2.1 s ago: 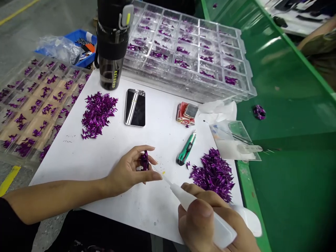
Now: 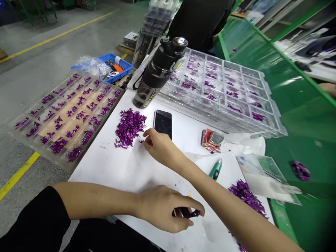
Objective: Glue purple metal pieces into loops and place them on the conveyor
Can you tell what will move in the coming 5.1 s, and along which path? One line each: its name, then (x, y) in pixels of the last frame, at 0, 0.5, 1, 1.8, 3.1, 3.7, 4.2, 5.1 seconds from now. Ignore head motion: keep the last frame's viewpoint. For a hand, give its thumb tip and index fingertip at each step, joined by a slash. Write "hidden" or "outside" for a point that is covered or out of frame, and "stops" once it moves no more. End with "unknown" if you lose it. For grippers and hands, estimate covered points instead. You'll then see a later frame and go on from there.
purple metal toy car shell: (186, 212) (177, 174) (198, 180) (200, 182) (197, 195) (196, 192) (189, 187) (198, 194)
thin metal needle: hidden hidden hidden hidden (265, 204) (205, 190) (205, 187) hidden
small purple metal piece: (142, 142) (190, 176) (196, 173) hidden hidden hidden hidden hidden
left hand: (191, 227)/(201, 221) (186, 175)/(176, 162) (186, 182)/(178, 164) (184, 186)/(181, 155) (170, 193)/(180, 191) (173, 193)/(180, 189) (179, 196)/(179, 185) (180, 198)/(180, 190)
right hand: (148, 141)/(143, 139) (191, 175)/(192, 170) (195, 179)/(189, 171) (183, 180)/(180, 166) (288, 208)/(294, 197) (218, 187)/(230, 182) (216, 189)/(239, 189) unknown

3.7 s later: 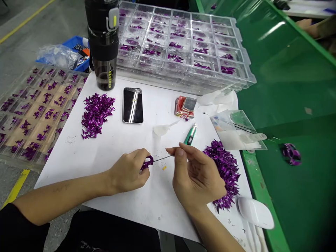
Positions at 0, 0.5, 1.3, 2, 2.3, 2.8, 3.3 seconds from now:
purple metal toy car shell: (147, 162) (141, 159) (145, 164) (153, 166) (161, 180) (215, 229) hidden
left hand: (143, 168)/(149, 163) (147, 169)/(147, 159) (148, 171)/(147, 163) (160, 171)/(158, 154) (160, 172)/(158, 156) (156, 220)/(177, 173) (164, 187)/(175, 176)

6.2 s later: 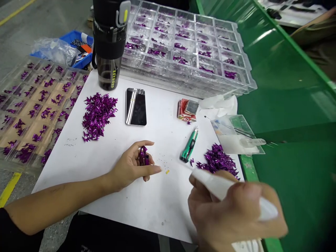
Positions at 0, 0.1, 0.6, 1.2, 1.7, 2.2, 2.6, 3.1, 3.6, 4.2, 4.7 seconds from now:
purple metal toy car shell: (143, 158) (143, 159) (143, 161) (144, 161) (143, 156) (143, 158) (140, 158) (145, 159) (159, 179) (155, 231) (157, 228)
white glue bottle: hidden (204, 145) (163, 133) stops
small purple metal piece: hidden hidden hidden (215, 168) (154, 152) (155, 155) hidden hidden hidden hidden hidden
left hand: (164, 170)/(154, 146) (159, 165)/(154, 146) (165, 170)/(157, 154) (168, 175)/(156, 153) (148, 145)/(150, 145) (151, 147)/(153, 148) (150, 146)/(150, 146) (150, 150)/(151, 148) (177, 229)/(173, 173) outside/(153, 251) outside

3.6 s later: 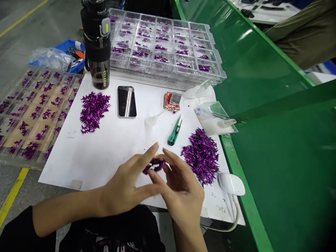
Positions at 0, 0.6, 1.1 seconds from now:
purple metal toy car shell: (154, 165) (141, 209) (135, 204)
left hand: (160, 185)/(157, 146) (156, 231)/(148, 215) (145, 222)/(139, 218)
right hand: (152, 169)/(160, 153) (144, 205)/(138, 197) (135, 189)/(132, 189)

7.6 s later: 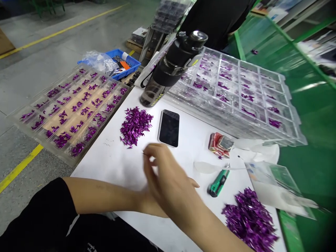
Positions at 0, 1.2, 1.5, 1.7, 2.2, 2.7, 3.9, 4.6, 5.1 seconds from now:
purple metal toy car shell: hidden (184, 181) (184, 182) (184, 182) (184, 180) (187, 185) (184, 192) stops
thin metal needle: hidden hidden hidden hidden hidden hidden (252, 216) (219, 200) (214, 193)
small purple metal piece: hidden (199, 178) (192, 175) (193, 178) (193, 178) hidden hidden hidden hidden
right hand: (147, 156)/(142, 156) (201, 182)/(197, 176) (196, 182)/(188, 175) (195, 182)/(190, 176) (195, 187)/(190, 177) (191, 189)/(191, 173) (289, 218)/(305, 214) (244, 202)/(263, 200) (231, 199)/(249, 198)

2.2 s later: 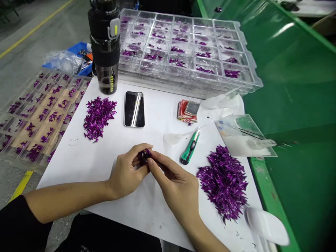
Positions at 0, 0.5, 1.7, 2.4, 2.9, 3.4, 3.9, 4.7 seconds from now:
purple metal toy car shell: (144, 156) (147, 161) (151, 168) (150, 168) (148, 166) (149, 169) (152, 169) (164, 191)
thin metal needle: hidden hidden (191, 172) (167, 166) (164, 161) outside hidden hidden
left hand: (150, 163)/(152, 148) (155, 170)/(149, 133) (145, 173)/(153, 169) (146, 173)/(154, 168) (151, 175)/(154, 168) (152, 176)/(158, 170) (158, 176)/(168, 162) (171, 210)/(168, 184)
right hand: (149, 160)/(148, 152) (149, 163)/(148, 148) (215, 163)/(227, 154) (188, 160)/(196, 153) (179, 161)/(187, 155) outside outside/(321, 163) (159, 202)/(160, 188)

